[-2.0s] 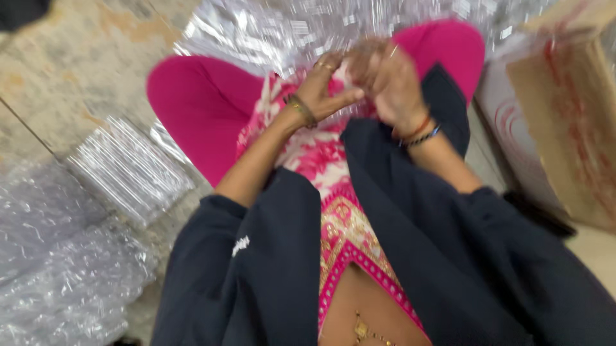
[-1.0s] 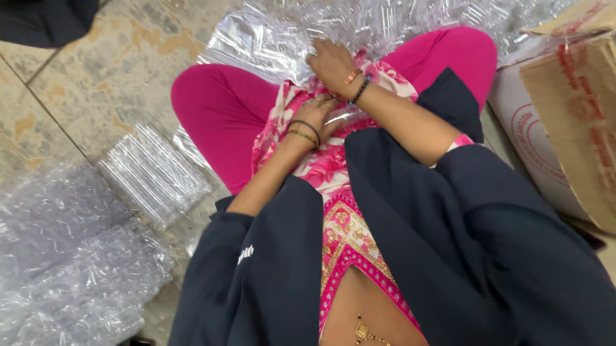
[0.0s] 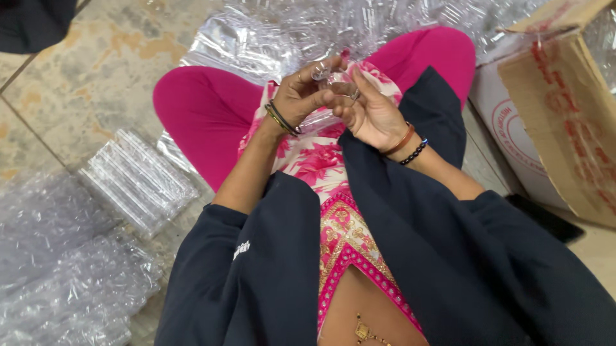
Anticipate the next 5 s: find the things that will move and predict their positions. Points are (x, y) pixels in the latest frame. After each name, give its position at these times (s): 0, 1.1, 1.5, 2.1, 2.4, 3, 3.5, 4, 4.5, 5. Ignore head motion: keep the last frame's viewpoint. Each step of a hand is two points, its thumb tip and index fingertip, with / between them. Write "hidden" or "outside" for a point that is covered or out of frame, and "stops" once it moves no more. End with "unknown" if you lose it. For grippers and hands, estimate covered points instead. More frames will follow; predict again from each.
long stack of clear plastic cups: (320, 121) (337, 105) (321, 93) (342, 78) (346, 77) (322, 112) (283, 101) (283, 101) (331, 86) (322, 111)
small clear plastic cup: (332, 82) (370, 88) hidden hidden hidden hidden hidden hidden hidden hidden
left hand: (328, 94)/(334, 63) (329, 123)/(323, 89) (294, 124)/(281, 101) (304, 106)/(295, 84) (309, 108)/(297, 78) (322, 134)/(315, 112) (167, 82)/(160, 79) (268, 99)/(264, 99) (326, 139)/(315, 130) (271, 100)/(259, 94)
right hand: (363, 71)/(336, 86) (373, 96)/(374, 77) (370, 54)/(376, 39) (372, 49)/(416, 7) (351, 68)/(421, 16) (355, 118)/(371, 78) (306, 70)/(306, 35) (314, 92)/(313, 56) (348, 34)/(363, 31) (335, 63)/(343, 43)

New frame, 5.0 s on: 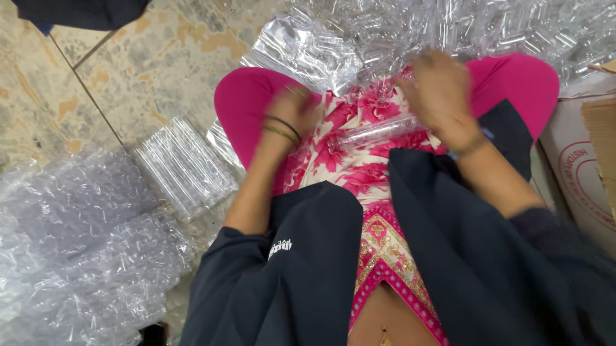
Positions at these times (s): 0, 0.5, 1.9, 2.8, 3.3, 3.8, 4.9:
clear plastic bag: hidden hidden hidden (294, 43) (292, 47) hidden (349, 102)
left hand: (320, 107)/(309, 100) (285, 46)/(272, 47) (315, 47)/(309, 51) (309, 68)/(307, 69) (302, 65)/(252, 17) (318, 68)/(323, 62) (326, 80)/(319, 92)
right hand: (396, 81)/(408, 62) (305, 56)/(314, 42) (336, 47)/(339, 17) (305, 37)/(308, 26) (283, 12)/(284, 23) unknown

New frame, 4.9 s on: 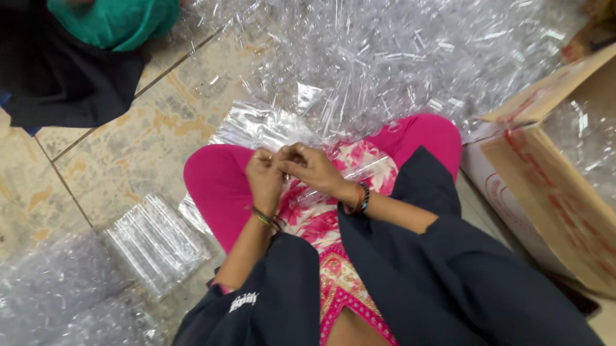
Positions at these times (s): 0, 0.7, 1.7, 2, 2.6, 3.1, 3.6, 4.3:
long stack of clear plastic cups: (348, 181) (348, 181) (348, 181) (348, 181) (348, 181) (348, 181) (310, 147) (317, 85)
clear plastic bag: (303, 165) (310, 149) (341, 128) (318, 107) (364, 115) (211, 114) (252, 118) (292, 94)
left hand: (282, 150)/(277, 159) (289, 157)/(279, 151) (298, 168)/(303, 157) (305, 135)/(307, 105) (383, 197)/(418, 180) (218, 133)/(188, 118) (301, 175)/(287, 155) (294, 115)/(286, 98)
right hand: (284, 163)/(284, 158) (336, 142)/(337, 139) (379, 95)/(391, 93) (330, 125)/(335, 108) (295, 65)/(292, 48) (357, 174)/(357, 167) (339, 136)/(348, 112) (336, 130)/(347, 103)

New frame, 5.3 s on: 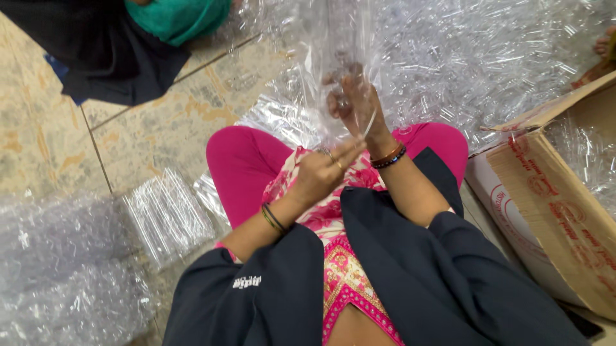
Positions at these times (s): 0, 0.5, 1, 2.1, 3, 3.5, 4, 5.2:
long stack of clear plastic cups: (348, 38) (376, 27) (340, 156) hidden hidden hidden hidden hidden
clear plastic bag: (342, 67) (364, 72) (338, 167) (333, 172) stops
short stack of clear plastic cups: hidden hidden hidden (379, 143) (313, 136) (330, 136) (322, 170) (347, 132)
left hand: (344, 160)/(364, 146) (335, 117)/(305, 74) (340, 225)/(333, 221) (354, 149)/(360, 145) (291, 130)/(308, 109) (332, 143)/(326, 125) (324, 169)/(323, 152) (359, 135)/(352, 118)
right hand: (356, 81)/(340, 56) (359, 73)/(365, 40) (362, 187)/(360, 170) (378, 151)/(403, 138) (373, 130)/(369, 114) (330, 155)/(336, 130) (322, 190)/(329, 169) (363, 140)/(362, 119)

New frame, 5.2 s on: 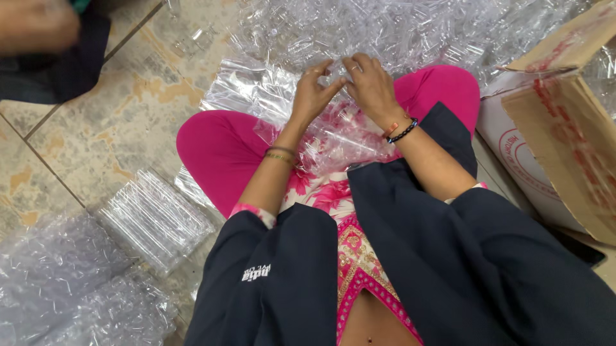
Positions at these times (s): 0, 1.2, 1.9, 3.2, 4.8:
short stack of clear plastic cups: (329, 75) (296, 93) (349, 80) (285, 84) (258, 70)
left hand: (344, 76)/(332, 56) (314, 98)/(305, 74) (336, 83)/(327, 71) (290, 67)/(278, 62) (254, 57)/(248, 44)
right hand: (348, 81)/(345, 56) (333, 90)/(334, 75) (355, 91)/(366, 58) (340, 32)/(352, 9) (581, 48)/outside

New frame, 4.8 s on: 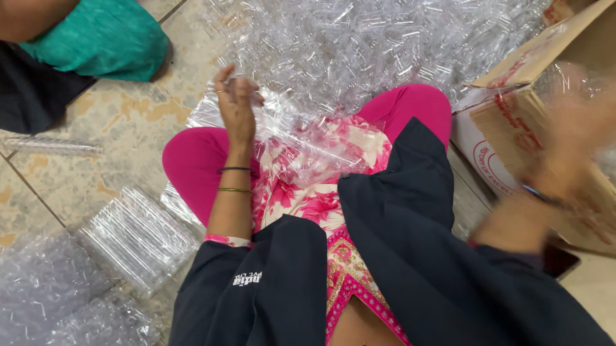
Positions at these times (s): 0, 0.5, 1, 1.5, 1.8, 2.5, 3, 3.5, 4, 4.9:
clear plastic bag: (313, 149) (303, 150) (317, 166) stops
short stack of clear plastic cups: (244, 91) (287, 88) (336, 85) (309, 108) (302, 109) (289, 102) (319, 113) (255, 95) (284, 106) (293, 97)
left hand: (241, 80)/(235, 67) (351, 184)/(340, 165) (322, 83)/(328, 67) (296, 86)/(311, 85) (295, 101)/(289, 82) (295, 109)/(293, 91) (304, 93)/(321, 85) (262, 87)/(269, 82) (272, 108)/(274, 89) (294, 102)/(294, 78)
right hand: (536, 69)/(582, 40) (323, 28)/(315, 1) (341, 104)/(348, 77) (312, 125)/(323, 98) (302, 132)/(310, 100) (297, 116)/(303, 88) (340, 107)/(313, 100) (320, 108)/(320, 84) (285, 127)/(294, 97) (359, 75)/(351, 64)

